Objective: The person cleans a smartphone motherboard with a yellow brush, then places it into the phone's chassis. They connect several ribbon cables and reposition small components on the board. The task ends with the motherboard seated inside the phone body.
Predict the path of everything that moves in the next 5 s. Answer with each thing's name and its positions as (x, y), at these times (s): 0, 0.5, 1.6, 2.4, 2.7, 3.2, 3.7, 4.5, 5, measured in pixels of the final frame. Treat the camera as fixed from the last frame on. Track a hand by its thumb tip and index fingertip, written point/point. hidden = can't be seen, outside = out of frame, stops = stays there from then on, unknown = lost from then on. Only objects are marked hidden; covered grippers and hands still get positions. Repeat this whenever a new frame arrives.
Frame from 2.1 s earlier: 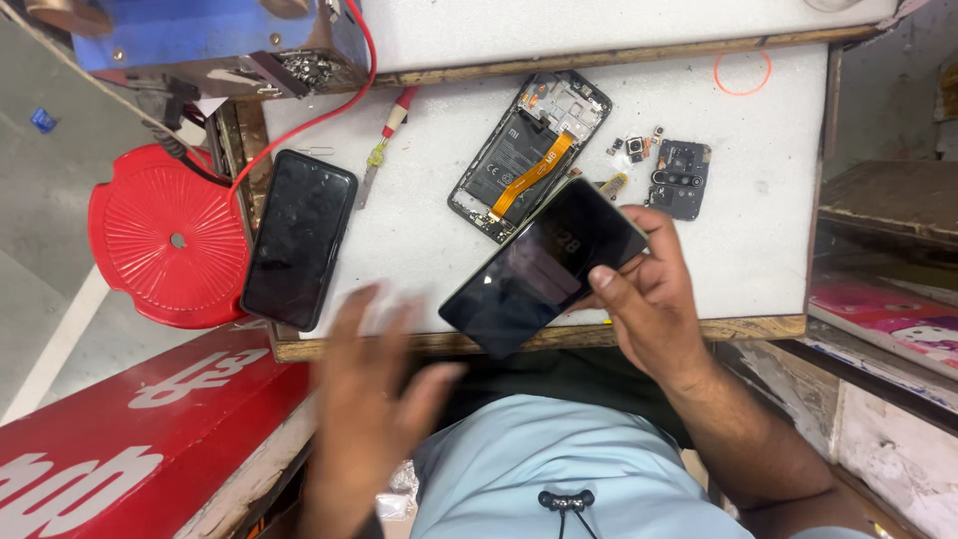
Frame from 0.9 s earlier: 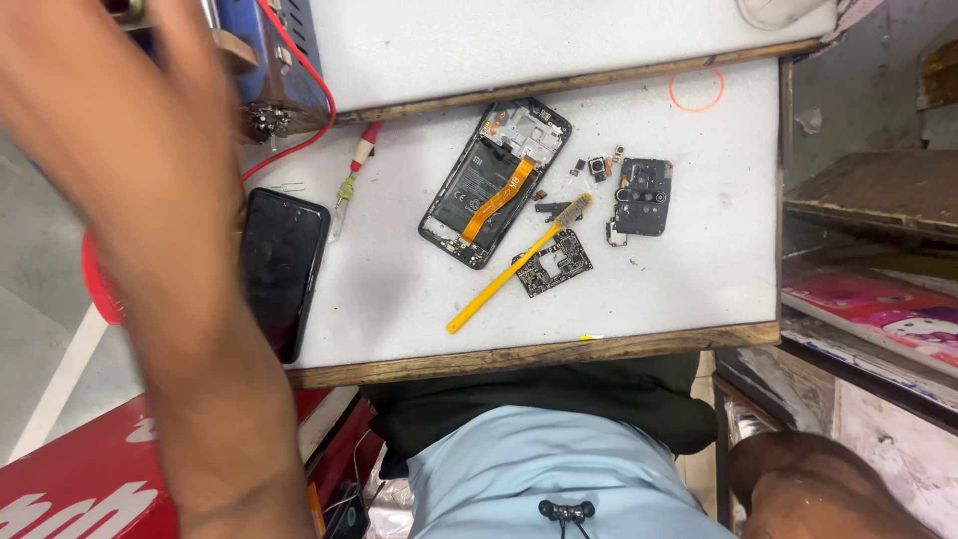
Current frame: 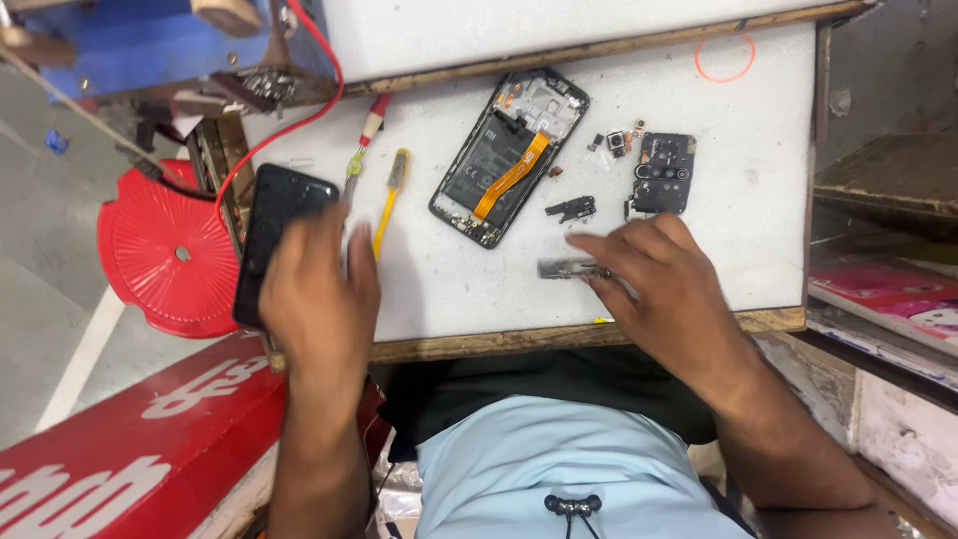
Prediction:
yellow brush: (385, 222) (385, 222) (385, 222) (563, 236) (567, 245) (583, 275) (575, 269) (617, 299) (624, 309)
smartphone motherboard: (575, 269) (616, 286) (627, 260) (604, 246) (608, 253) (612, 258) (607, 273) (630, 267) (633, 268)
left hand: (367, 229)/(346, 206) (370, 193)/(356, 165) (373, 192)/(353, 176) (522, 321)/(528, 277) (520, 337)/(543, 286) (546, 369)/(572, 303) (547, 361)/(569, 296) (563, 372)/(603, 323) (581, 384)/(619, 324)
right hand: (584, 284)/(573, 240) (621, 287)/(618, 237) (659, 257)/(626, 213) (651, 252)/(606, 232) (650, 253)/(593, 232) (655, 246)/(586, 231) (656, 252)/(581, 230) (710, 254)/(597, 236) (723, 265)/(604, 231)

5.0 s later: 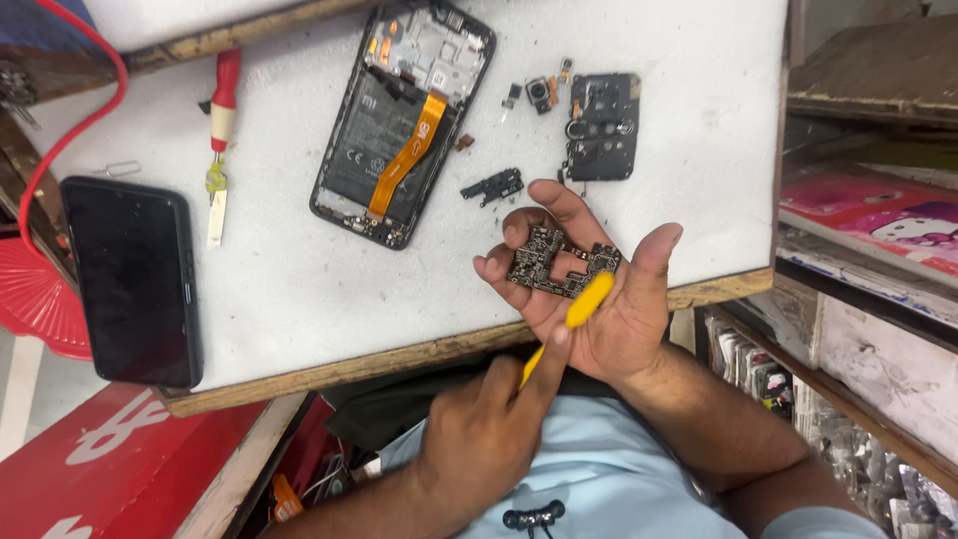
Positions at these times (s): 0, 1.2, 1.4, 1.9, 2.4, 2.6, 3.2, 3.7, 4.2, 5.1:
yellow brush: (536, 361) (509, 324) (512, 324) (504, 334) (502, 306) (493, 310) (498, 297) (487, 294) (503, 305) (525, 292)
smartphone motherboard: (563, 265) (578, 251) (579, 244) (574, 252) (552, 265) (547, 244) (540, 246) (533, 253) (528, 282) (543, 263)
left hand: (534, 383)/(566, 315) (508, 358)/(519, 294) (507, 366)/(521, 294) (501, 360)/(515, 299) (501, 354)/(500, 294) (498, 350)/(494, 290) (493, 344)/(496, 285) (492, 339)/(492, 284) (485, 340)/(502, 291) (503, 334)/(522, 274)
right hand: (683, 226)/(533, 202) (563, 290)/(590, 191) (562, 288)/(588, 195) (562, 290)/(580, 199) (546, 304)/(553, 211) (538, 286)/(532, 178) (534, 286)/(507, 182) (534, 291)/(499, 194) (528, 312)/(484, 226) (542, 301)/(498, 205)

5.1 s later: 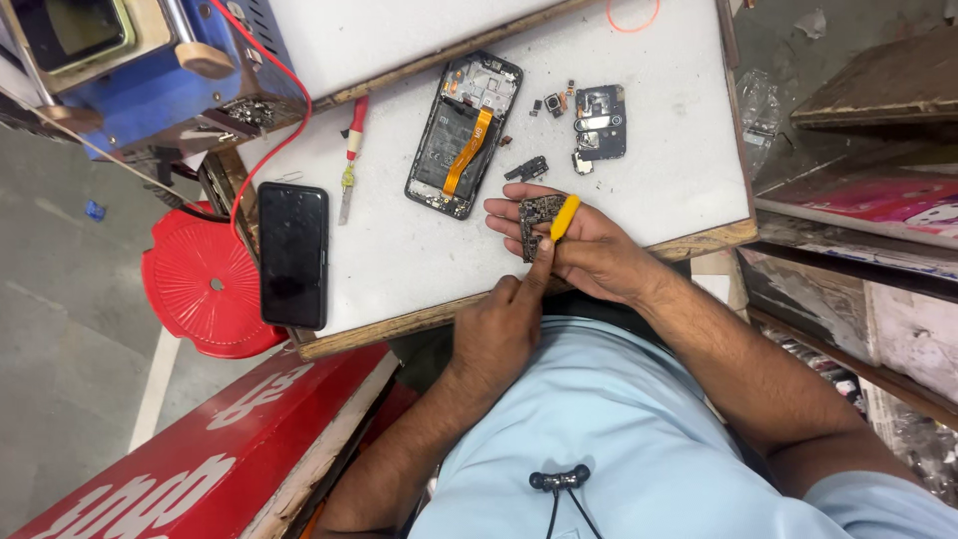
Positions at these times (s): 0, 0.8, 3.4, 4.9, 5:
yellow brush: (537, 260) (523, 257) outside (497, 270) (506, 255)
smartphone motherboard: (545, 228) (548, 217) (596, 209) (584, 226) (586, 220)
left hand: (522, 298)/(531, 240) (524, 295)/(533, 233) outside (533, 279)/(553, 228) (536, 282)/(553, 233)
right hand: (545, 253)/(511, 188) (548, 248)/(519, 186) (641, 172)/(577, 166) (624, 189)/(558, 164) (624, 192)/(558, 167)

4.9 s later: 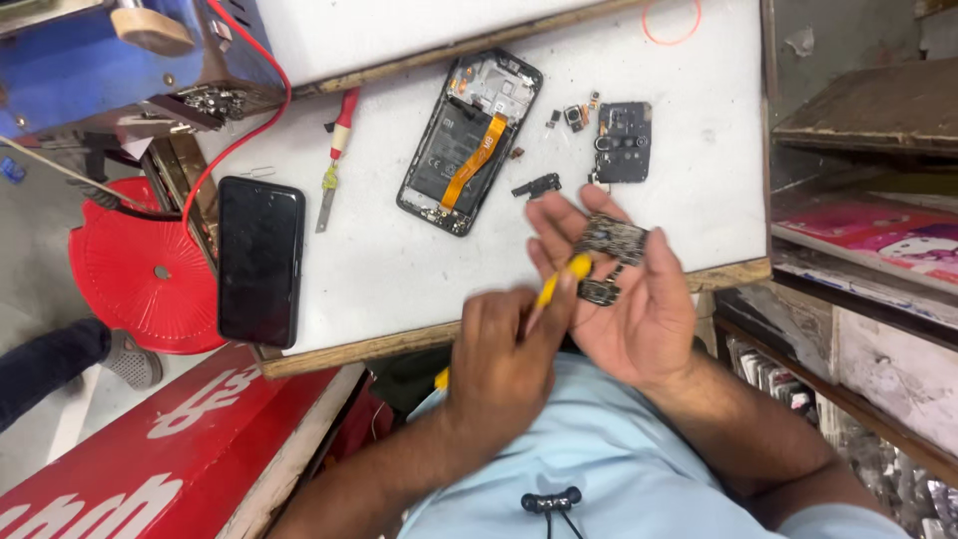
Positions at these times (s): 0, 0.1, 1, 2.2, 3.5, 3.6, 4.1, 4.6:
yellow brush: (516, 314) (526, 296) hidden (446, 259) (446, 259) (446, 259) (417, 264) (499, 263)
smartphone motherboard: (609, 258) (611, 250) (604, 231) (593, 243) (601, 242) (598, 243) (584, 250) (554, 259)
left hand: (545, 313)/(580, 265) (548, 315)/(578, 268) outside (598, 324)/(595, 240) unknown
right hand: (661, 223)/(584, 183) (660, 225)/(584, 185) (656, 191)/(579, 170) (651, 210)/(556, 180) (644, 192)/(593, 201) (639, 192)/(581, 188) (628, 193)/(546, 186) (601, 191)/(502, 212)

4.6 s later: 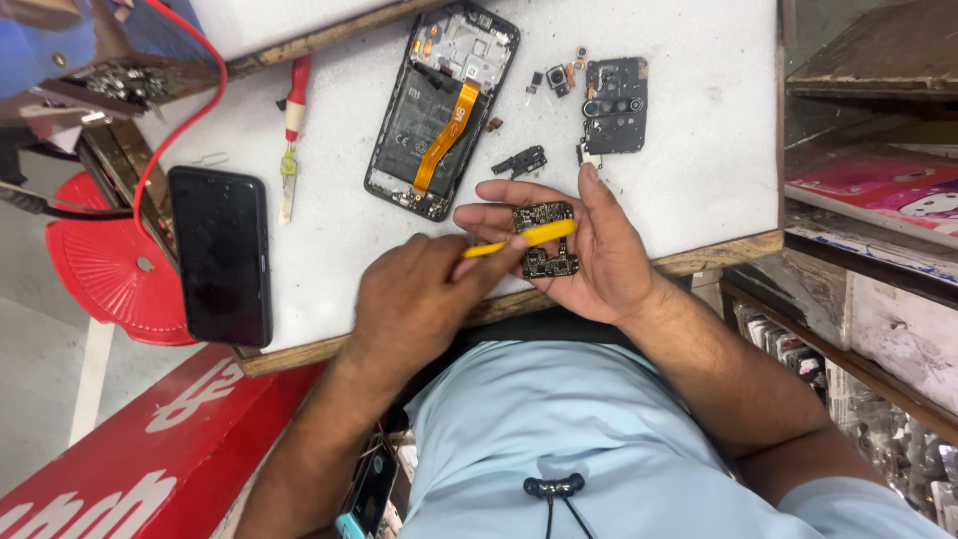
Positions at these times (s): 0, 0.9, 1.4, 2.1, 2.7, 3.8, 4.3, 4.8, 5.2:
yellow brush: (482, 250) (491, 234) (514, 233) (472, 248) (500, 251) (503, 298) (531, 266) (534, 251) (522, 316)
smartphone motherboard: (546, 240) (559, 235) (561, 230) (548, 252) (553, 243) (611, 227) (607, 220) (607, 212) (640, 202)
left hand: (482, 271)/(519, 238) (488, 260)/(527, 227) (488, 267)/(530, 236) (477, 262)/(510, 228) (485, 273)/(520, 240) (495, 324)/(524, 264) (519, 316)/(547, 246) (519, 316)/(548, 238) (518, 339)/(551, 272)
right hand: (598, 160)/(486, 188) (629, 153)/(495, 194) (630, 147)/(493, 192) (612, 161)/(487, 211) (609, 160)/(488, 206) (695, 167)/(624, 186) (657, 168)/(593, 143) (661, 155)/(601, 95) (713, 146)/(673, 96)

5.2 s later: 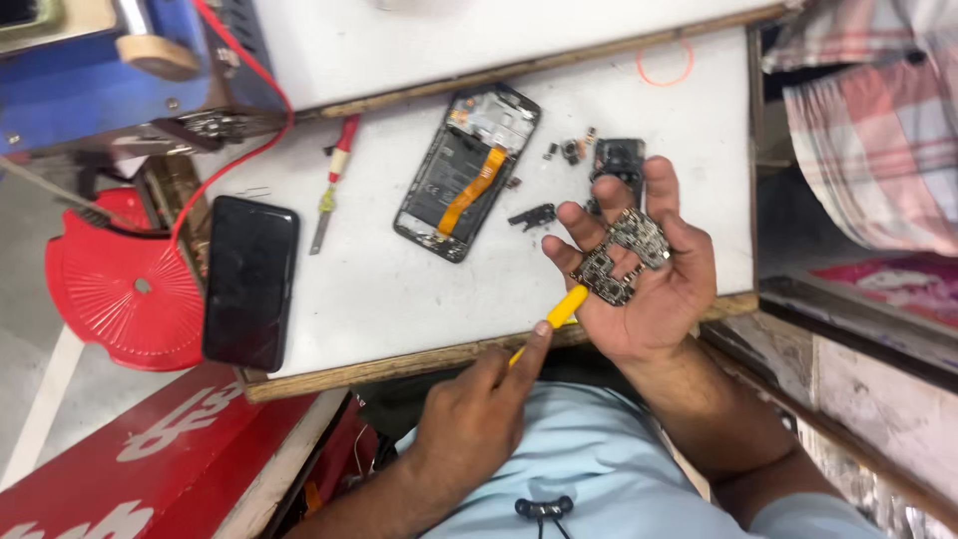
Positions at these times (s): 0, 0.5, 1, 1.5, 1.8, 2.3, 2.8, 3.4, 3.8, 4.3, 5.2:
yellow brush: (522, 350) (528, 322) (526, 316) (538, 330) (546, 342) (393, 281) (345, 266) stops
smartphone motherboard: (621, 256) (615, 264) (611, 266) (608, 262) (606, 264) (611, 268) (571, 292) (550, 292) (545, 300) (545, 322) (541, 319)
left hand: (516, 374)/(548, 313) (536, 356)/(568, 315) (534, 350)/(565, 304) (535, 350)/(560, 303) (540, 353)/(571, 306) (406, 303)/(411, 260) (521, 329)/(531, 299) (502, 321)/(509, 276) (499, 334)/(507, 286) (492, 354)/(508, 306) (487, 346)/(507, 302)
right hand: (677, 215)/(646, 176) (672, 210)/(622, 213) (667, 217)/(619, 213) (669, 217)/(626, 212) (671, 221)/(626, 216) (667, 216)/(638, 191) (625, 226)/(580, 259) (614, 267)/(559, 229) (616, 272)/(559, 246) (613, 294)/(554, 277) (610, 294)/(554, 277)

